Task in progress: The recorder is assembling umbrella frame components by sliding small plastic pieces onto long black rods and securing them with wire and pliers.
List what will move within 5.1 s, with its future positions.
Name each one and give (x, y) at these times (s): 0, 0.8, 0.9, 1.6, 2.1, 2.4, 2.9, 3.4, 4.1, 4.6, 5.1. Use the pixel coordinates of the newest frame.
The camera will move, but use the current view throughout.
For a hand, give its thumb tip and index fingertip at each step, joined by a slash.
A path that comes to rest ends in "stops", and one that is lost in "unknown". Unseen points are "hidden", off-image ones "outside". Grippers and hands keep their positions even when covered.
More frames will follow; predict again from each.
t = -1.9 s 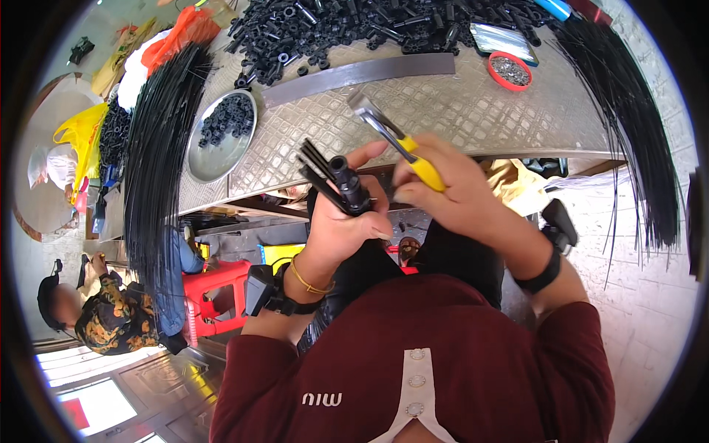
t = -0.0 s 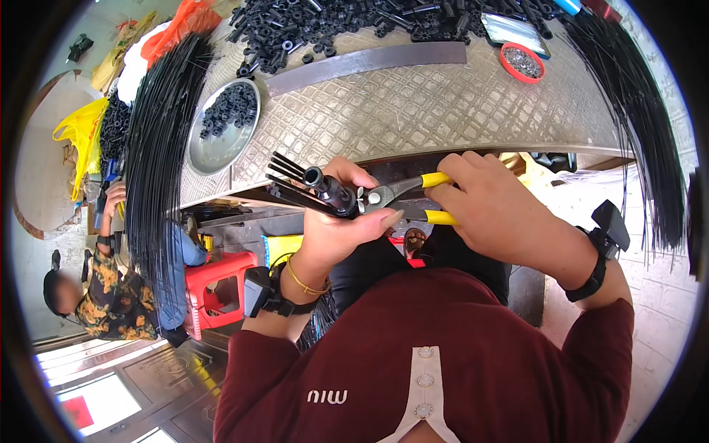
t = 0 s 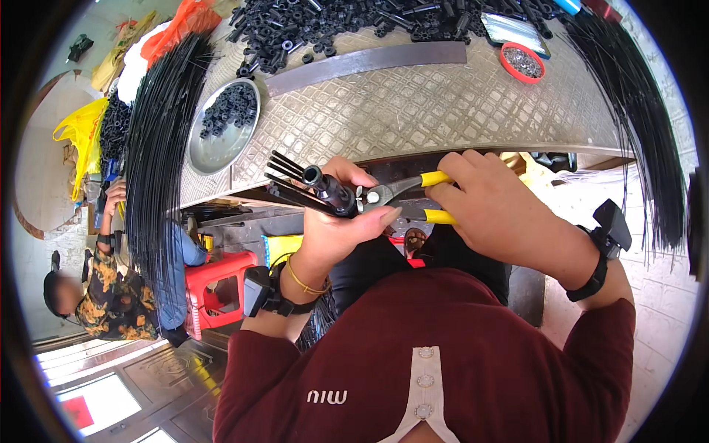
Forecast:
yellow-handled pliers: (414, 197) (402, 187) (399, 182) (469, 106) stops
bundle of black umbrella ribs: (319, 190) (306, 179) (305, 171) (370, 230) (414, 202) (393, 247) (365, 228) (354, 216) (348, 222) (340, 199) (339, 200)
small black plastic ring cap: hidden hidden hidden hidden hidden hidden hidden hidden (225, 126) (267, 134) (271, 136)
left hand: (392, 215)/(366, 183) (385, 203)/(358, 172) (375, 194)/(350, 164) (163, 193)/(187, 208) (412, 230)/(400, 196) (379, 248)/(378, 225) (348, 219)/(331, 203) (234, 118)/(231, 112) (225, 117)/(226, 117) (249, 123)/(259, 123) (277, 154)/(270, 128)
right hand: (451, 213)/(441, 197) (451, 205)/(432, 188) (438, 201)/(432, 182) (465, 255)/(430, 200) (389, 234)/(404, 224) (410, 241)/(405, 235) (375, 235)/(368, 224) (351, 223)/(347, 223) (339, 223)/(343, 227) (316, 174)/(330, 191) (320, 176)/(327, 192)

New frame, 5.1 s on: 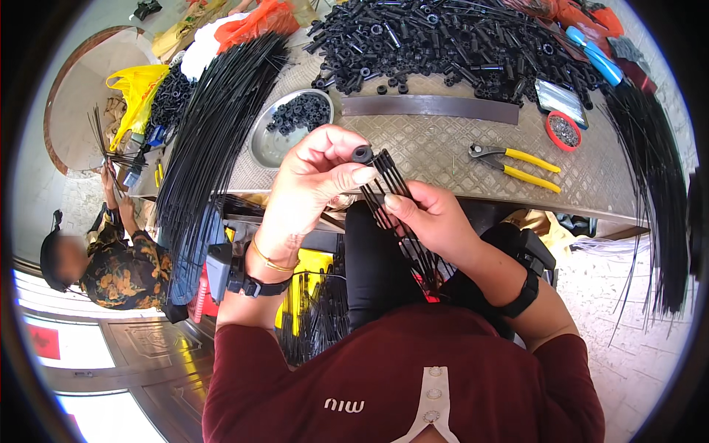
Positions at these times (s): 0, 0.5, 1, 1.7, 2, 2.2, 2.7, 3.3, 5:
bundle of black umbrella ribs: (402, 221) (397, 232) (407, 242) (407, 257) (393, 233) (391, 235) (388, 242) (376, 235) (398, 247)
small black plastic ring cap: (362, 154) (372, 190) (396, 209) (401, 245) (381, 210) (369, 211) (367, 222) (354, 221) (373, 219)
left hand: (365, 170)/(363, 147) (367, 209)/(381, 179) (384, 236)/(406, 196) (395, 256)/(404, 174) (394, 231)/(377, 191) (381, 229)/(370, 192) (372, 256)/(373, 210) (361, 247)/(367, 210) (362, 240)/(398, 229)
right hand: (388, 199)/(388, 213) (377, 232)/(375, 234) (395, 252)/(389, 245) (370, 253)/(362, 207) (367, 237)/(367, 221) (366, 242)/(366, 205) (358, 263)/(361, 250) (384, 251)/(392, 240) (403, 261)/(396, 233)

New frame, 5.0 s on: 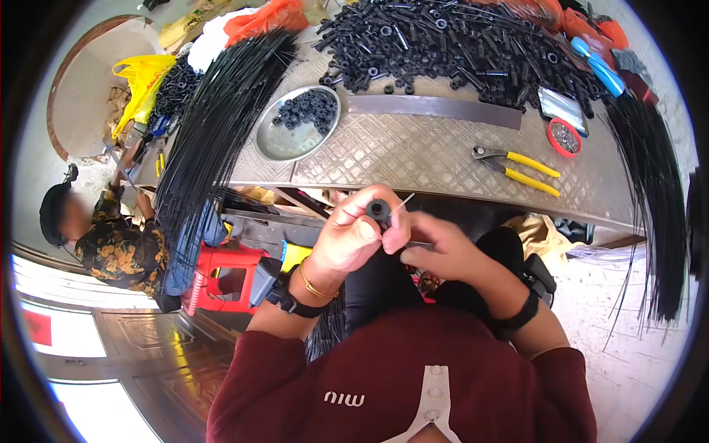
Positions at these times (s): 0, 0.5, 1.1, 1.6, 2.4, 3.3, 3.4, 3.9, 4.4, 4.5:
yellow-handled pliers: (516, 167) (516, 167) (516, 167) (510, 163) (468, 181) (485, 277) (484, 314) (473, 300) (445, 300) (443, 272)
bundle of black umbrella ribs: (400, 240) (415, 244) (428, 251) (406, 241) (402, 239) (419, 269) (418, 301) (395, 294) (395, 278) (392, 263)
small black plastic ring cap: (378, 209) (410, 207) (435, 223) (402, 196) (388, 185) (418, 285) (421, 295) (394, 285) (391, 268) (384, 253)
left hand: (366, 228)/(401, 221) (404, 219)/(421, 220) (436, 234)/(440, 233) (391, 194)/(432, 199) (370, 172)/(412, 179) (426, 271)/(444, 245) (432, 314)/(443, 281) (405, 319)/(400, 279) (416, 303)/(414, 273) (418, 279)/(414, 256)
right hand: (403, 255)/(397, 229) (433, 216)/(442, 209) (472, 209)/(481, 210) (516, 180)/(519, 164) (497, 190)/(487, 172) (507, 294)/(500, 287) (511, 322)/(485, 321) (481, 304)/(471, 289) (473, 332)/(443, 296) (479, 297)/(452, 249)

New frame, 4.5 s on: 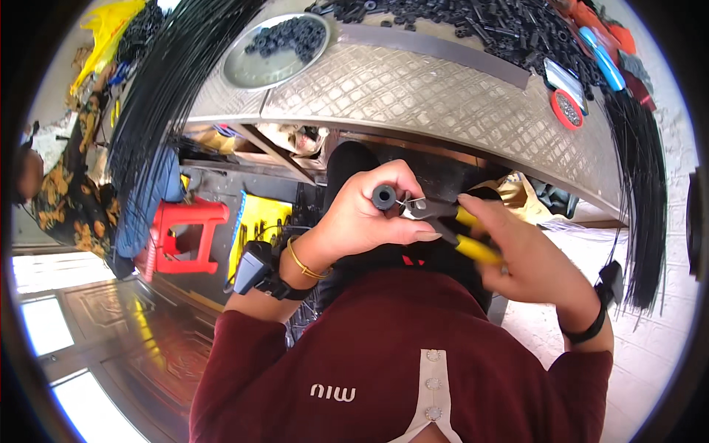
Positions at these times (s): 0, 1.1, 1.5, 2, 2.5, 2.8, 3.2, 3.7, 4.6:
yellow-handled pliers: (456, 225) (475, 230) (472, 229) (493, 215) (568, 95) (564, 89) (574, 86) (597, 90) (503, 104)
bundle of black umbrella ribs: (393, 210) (421, 202) (420, 201) (431, 195) (431, 185) (430, 180) (430, 182) (432, 187) (449, 206)
small black plastic ring cap: (383, 197) (418, 184) (416, 184) (417, 171) (411, 162) (408, 159) (404, 157) (408, 160) (443, 160)
left hand: (425, 233)/(420, 203) (417, 188)/(449, 192) (412, 187)/(447, 197) (400, 163)/(447, 169) (398, 131)/(441, 152) (396, 131)/(437, 152) (392, 127)/(434, 151) (401, 131)/(439, 153) (449, 124)/(462, 117)
right hand: (487, 258)/(465, 199) (489, 246)/(477, 265) (483, 246)/(474, 265) (498, 249)/(489, 260) (570, 117)/(570, 104) (564, 112)/(566, 99) (567, 103)/(573, 99) (582, 92)/(579, 105) (471, 136)/(457, 137)

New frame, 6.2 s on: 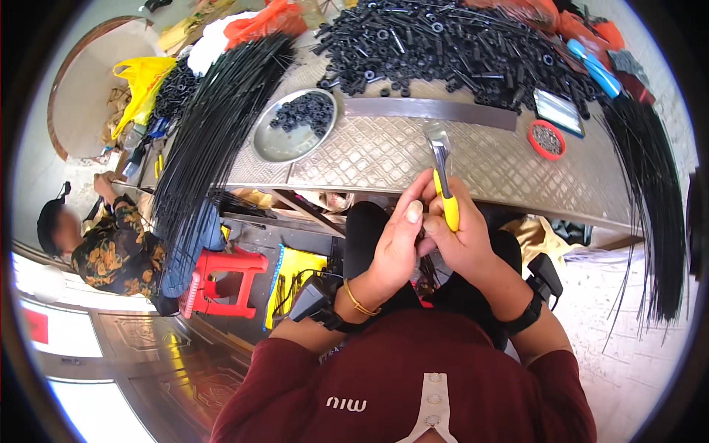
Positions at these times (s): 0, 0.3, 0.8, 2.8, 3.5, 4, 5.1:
yellow-handled pliers: (442, 181) (453, 196) (442, 216) (517, 160) stops
bundle of black umbrella ribs: (425, 264) (408, 258) (399, 252) hidden (261, 308) (263, 307) hidden
small black plastic ring cap: hidden (393, 219) (380, 213) hidden (248, 304) (251, 304) hidden
left hand: (413, 204)/(425, 174) (375, 193)/(412, 178) (368, 188)/(407, 190) unknown
right hand: (422, 221)/(430, 213) (451, 230)/(463, 212) (468, 231)/(461, 211) (467, 262)/(448, 240) (302, 441)/(277, 425) outside/(315, 441) (594, 231)/(594, 212)

